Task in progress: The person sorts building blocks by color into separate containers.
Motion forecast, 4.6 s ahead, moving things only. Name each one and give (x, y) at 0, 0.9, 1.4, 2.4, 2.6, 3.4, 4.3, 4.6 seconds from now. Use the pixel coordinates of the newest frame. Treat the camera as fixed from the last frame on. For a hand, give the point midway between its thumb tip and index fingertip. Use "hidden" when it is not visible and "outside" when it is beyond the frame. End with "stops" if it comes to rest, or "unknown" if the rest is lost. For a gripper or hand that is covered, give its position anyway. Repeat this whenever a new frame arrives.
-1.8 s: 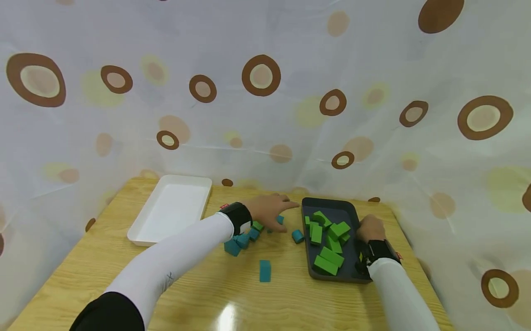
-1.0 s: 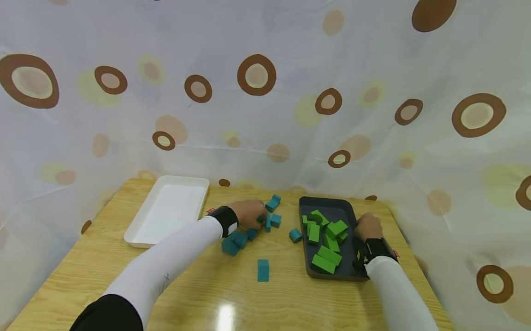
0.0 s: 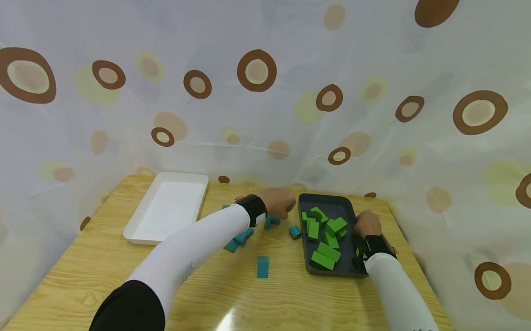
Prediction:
white tray: (167, 208) (167, 208) (167, 208) (167, 208) (167, 208) (169, 208) (171, 226) (172, 227)
left hand: (290, 208) (339, 241) (309, 219) (216, 210) (198, 199) (150, 208) (152, 223) (152, 221)
right hand: (362, 224) (362, 224) (361, 225) (320, 227) (322, 229) (328, 231) (290, 188) (278, 179)

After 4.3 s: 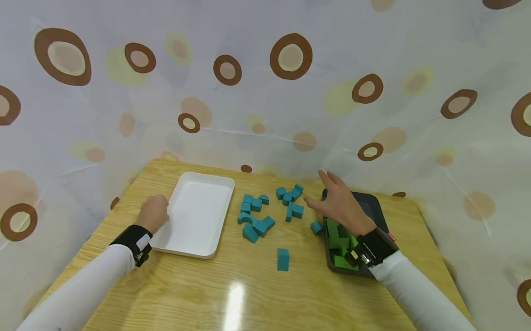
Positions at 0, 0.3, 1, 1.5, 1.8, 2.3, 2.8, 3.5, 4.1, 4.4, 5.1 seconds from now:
teal arch block: (296, 192) (296, 192) (294, 192) (293, 193) (272, 179) (197, 212) (190, 227) stops
right hand: (316, 184) (303, 173) (293, 194) (304, 186) (283, 176) (212, 202) (205, 215) (256, 172) (277, 189) (271, 189) (217, 205)

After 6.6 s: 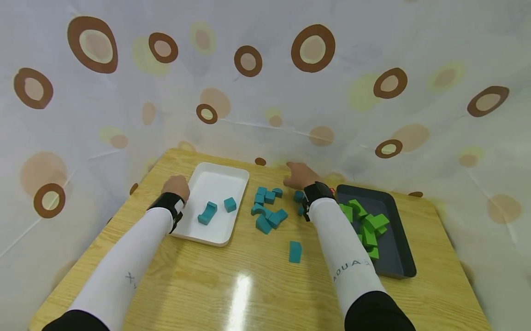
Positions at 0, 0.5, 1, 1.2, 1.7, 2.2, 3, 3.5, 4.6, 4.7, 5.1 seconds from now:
teal half-round block: (278, 192) (278, 192) (278, 192) (278, 192) (278, 192) (278, 192) hidden hidden (218, 197) (218, 197) (226, 190)
right hand: (291, 171) (298, 194) (278, 180) (254, 188) (224, 219) (220, 215) (276, 186) (279, 186) (224, 196) (224, 195) (236, 179)

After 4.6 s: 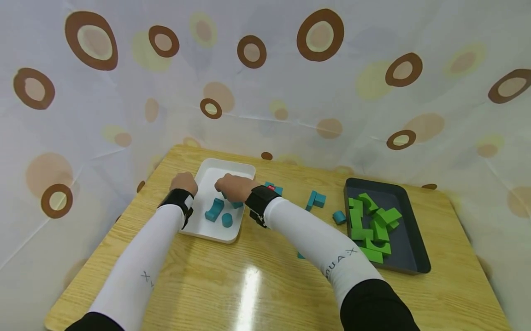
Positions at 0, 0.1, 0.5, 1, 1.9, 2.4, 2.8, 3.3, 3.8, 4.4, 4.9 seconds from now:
teal half-round block: (224, 195) (224, 195) (232, 187) stops
teal cube: (278, 190) (278, 190) (278, 190) (278, 190) (251, 187) (237, 185) (234, 189) (231, 194) stops
right hand: (230, 193) (230, 192) (242, 176) (271, 165) (278, 180) (244, 181) (233, 187) (244, 174) (269, 182) (261, 172) (238, 174)

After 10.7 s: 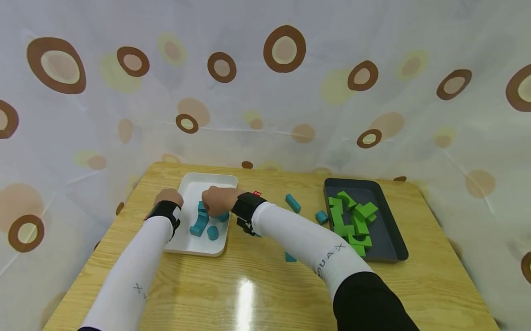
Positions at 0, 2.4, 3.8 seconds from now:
long narrow teal block: (293, 202) (201, 222) (200, 224)
right hand: (219, 210) (209, 218) (255, 207)

